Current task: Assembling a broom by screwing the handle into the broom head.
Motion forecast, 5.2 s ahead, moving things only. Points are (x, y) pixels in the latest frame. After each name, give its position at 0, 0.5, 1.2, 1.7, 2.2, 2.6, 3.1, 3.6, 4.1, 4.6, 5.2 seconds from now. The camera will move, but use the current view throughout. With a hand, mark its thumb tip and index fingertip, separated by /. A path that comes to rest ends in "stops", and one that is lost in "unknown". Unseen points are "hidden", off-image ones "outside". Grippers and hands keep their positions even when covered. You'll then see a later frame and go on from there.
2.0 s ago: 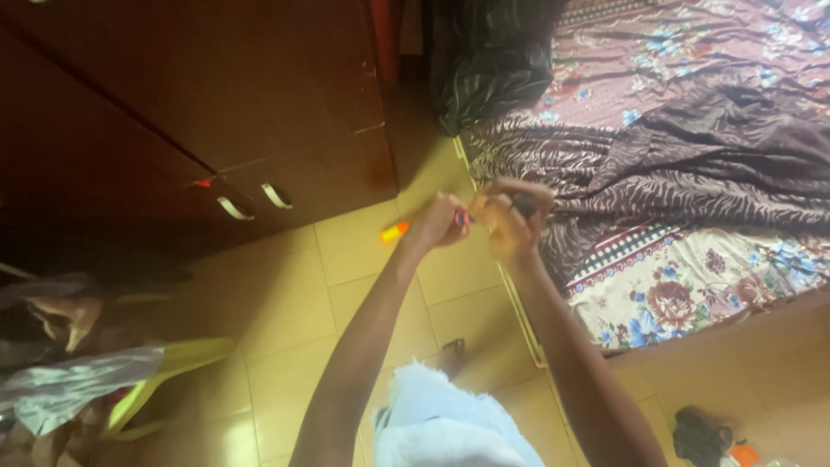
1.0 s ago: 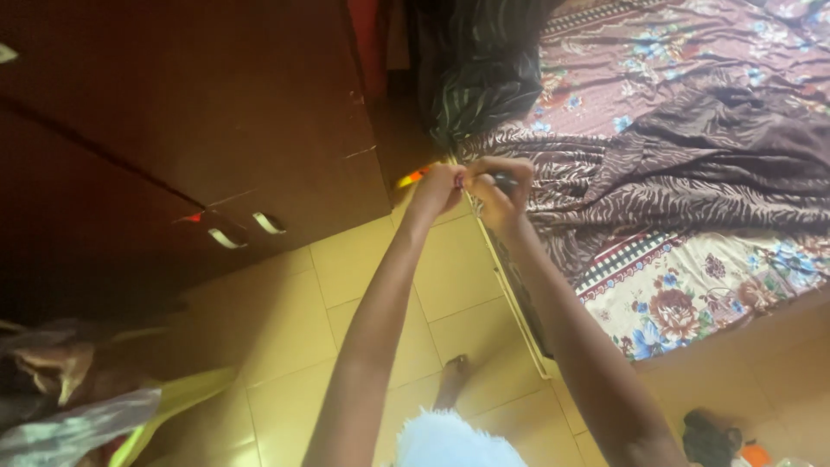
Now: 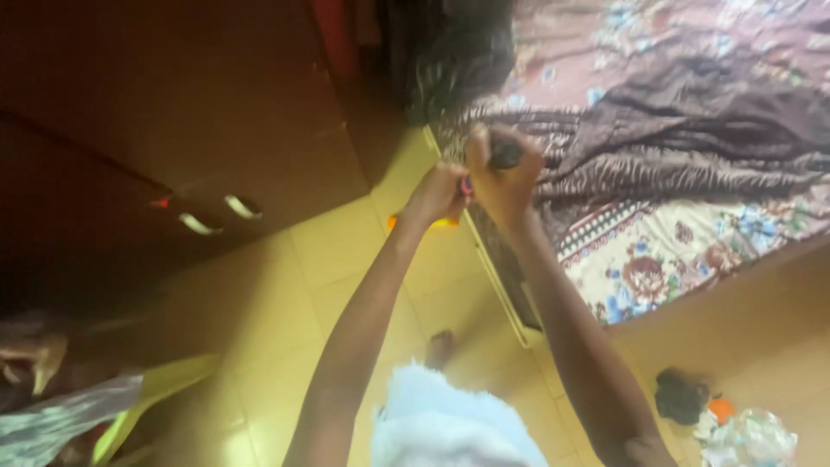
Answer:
broom with orange head and striped handle: (466, 188) (479, 225) (461, 230) (458, 230) (467, 238) (452, 203) (484, 259) (511, 293) (491, 281) (512, 374) (508, 461)
left hand: (475, 200)/(471, 202) (484, 232)/(485, 230) (466, 231)/(472, 234) (475, 230)/(470, 232) (476, 233)/(473, 235) (473, 197)/(464, 201) (493, 259)/(482, 258) (512, 291)/(507, 285) (493, 281)/(487, 282) (514, 382)/(513, 369) (513, 445)/(515, 428)
right hand: (479, 145)/(485, 160) (497, 167)/(499, 191) (465, 166)/(482, 189) (450, 174)/(466, 189) (454, 193)/(472, 207) (458, 179)/(465, 195) (490, 247)/(508, 240) (529, 288)/(531, 294) (508, 281)/(528, 272) (522, 358)/(528, 371) outside

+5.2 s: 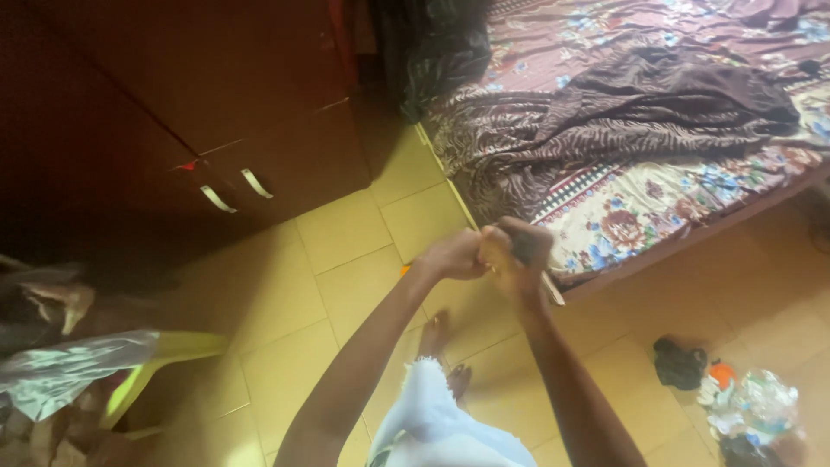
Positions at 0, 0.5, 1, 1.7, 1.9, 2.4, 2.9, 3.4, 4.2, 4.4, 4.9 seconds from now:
broom with orange head and striped handle: (482, 256) (424, 188) (410, 206) (445, 191) (462, 216) (483, 306) (479, 298) (490, 375) outside outside (446, 353)
left hand: (490, 267)/(492, 257) (439, 195)/(440, 196) (421, 215)/(422, 210) (459, 204)/(458, 199) (468, 221)/(465, 220) (488, 307)/(487, 301) (481, 297)/(481, 294) (486, 363)/(484, 361) outside (437, 461)/(446, 453) (449, 343)/(445, 345)
right hand: (492, 228)/(490, 243) (432, 174)/(438, 170) (410, 188)/(423, 192) (449, 162)/(449, 172) (469, 189)/(472, 195) (497, 273)/(499, 293) (494, 281)/(496, 288) (504, 365)/(515, 391) outside outside (443, 332)/(447, 350)

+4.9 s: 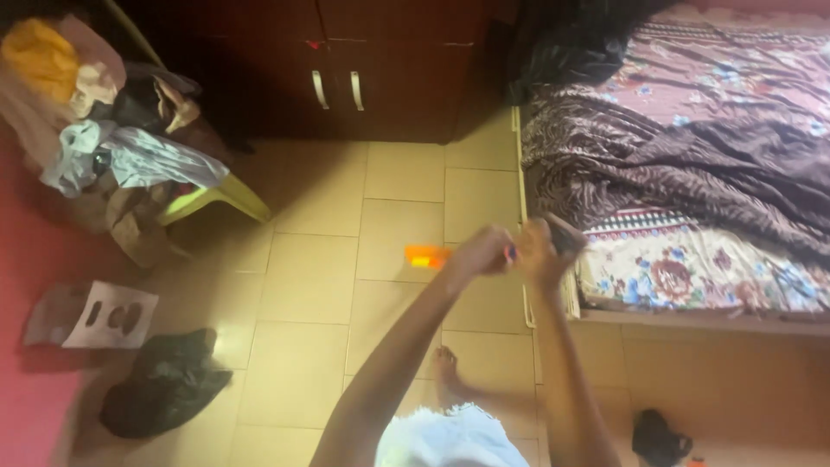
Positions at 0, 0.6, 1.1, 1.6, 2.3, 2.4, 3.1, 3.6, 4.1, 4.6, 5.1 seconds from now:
broom with orange head and striped handle: (511, 252) (410, 175) (358, 233) (223, 242) (160, 266) (147, 272) (134, 260) (105, 281) (99, 331) (110, 284) (105, 248)
left hand: (509, 256)/(504, 256) (425, 183)/(416, 185) (370, 236)/(367, 237) (245, 239)/(245, 233) (200, 262)/(198, 264) (187, 271)/(185, 270) (175, 246)/(176, 247) (163, 276)/(163, 272) (148, 313)/(143, 312) (156, 279)/(156, 268) (156, 251)/(155, 238)
right hand: (529, 217)/(525, 234) (417, 143)/(418, 157) (356, 202)/(372, 220) (207, 226)/(218, 233) (113, 257)/(110, 271) (99, 258)/(102, 273) (40, 219)/(66, 239) (22, 275)/(40, 285) (63, 329)/(68, 339) (35, 259)/(58, 277) (50, 225)/(69, 240)

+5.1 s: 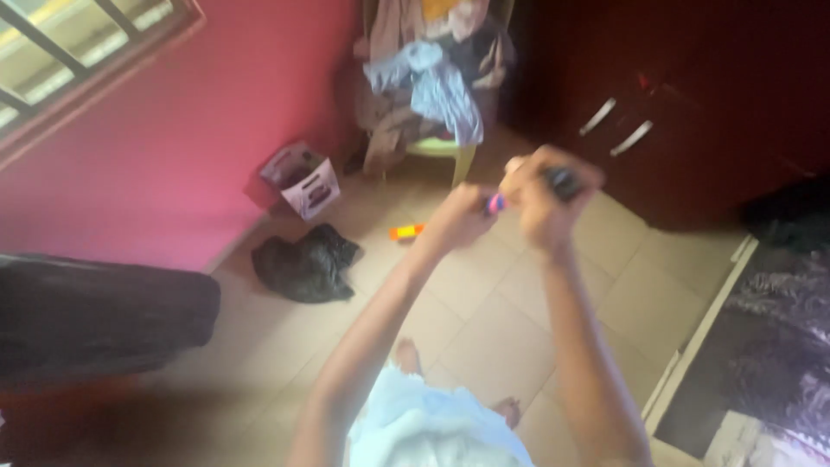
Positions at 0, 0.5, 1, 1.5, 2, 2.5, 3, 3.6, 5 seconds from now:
broom with orange head and striped handle: (495, 204) (479, 192) (467, 193) (469, 230) (476, 257) (433, 269) (533, 323) (529, 296) (629, 454)
left hand: (496, 220)/(504, 209) (482, 204)/(486, 202) (479, 205)/(476, 199) (478, 229)/(473, 227) (471, 265)/(474, 253) (438, 285)/(432, 274) (515, 328)/(511, 318) (524, 294)/(524, 292) (602, 439)/(596, 430)
right hand: (519, 178)/(524, 199) (491, 144)/(498, 171) (474, 158)/(477, 175) (482, 209)/(479, 224) (499, 235)/(490, 248) (444, 261)/(441, 277) (577, 320)/(580, 332) (552, 288)/(551, 307) outside

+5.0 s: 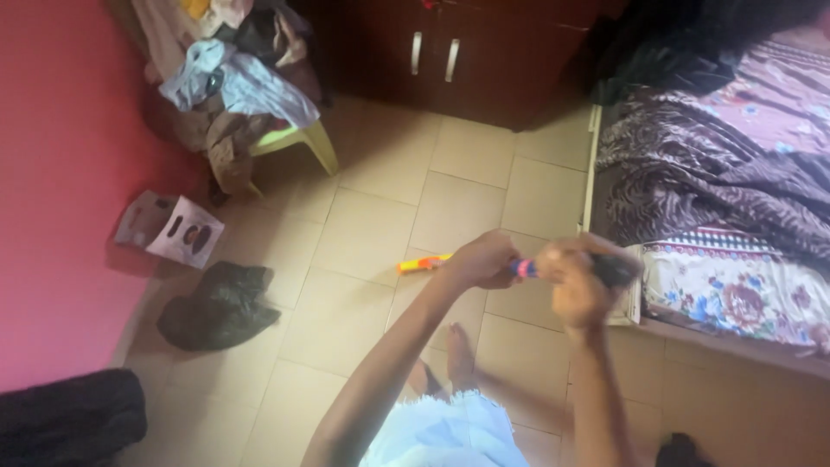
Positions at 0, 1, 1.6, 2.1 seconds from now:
broom with orange head and striped handle: (523, 269) (624, 257) (644, 195) (636, 205)
left hand: (512, 278)/(505, 274) (602, 275)/(603, 269) (634, 203)/(639, 214) (619, 203)/(614, 213)
right hand: (561, 252)/(553, 262) (679, 245)/(668, 256) (661, 192)/(665, 195) (691, 167)/(685, 182)

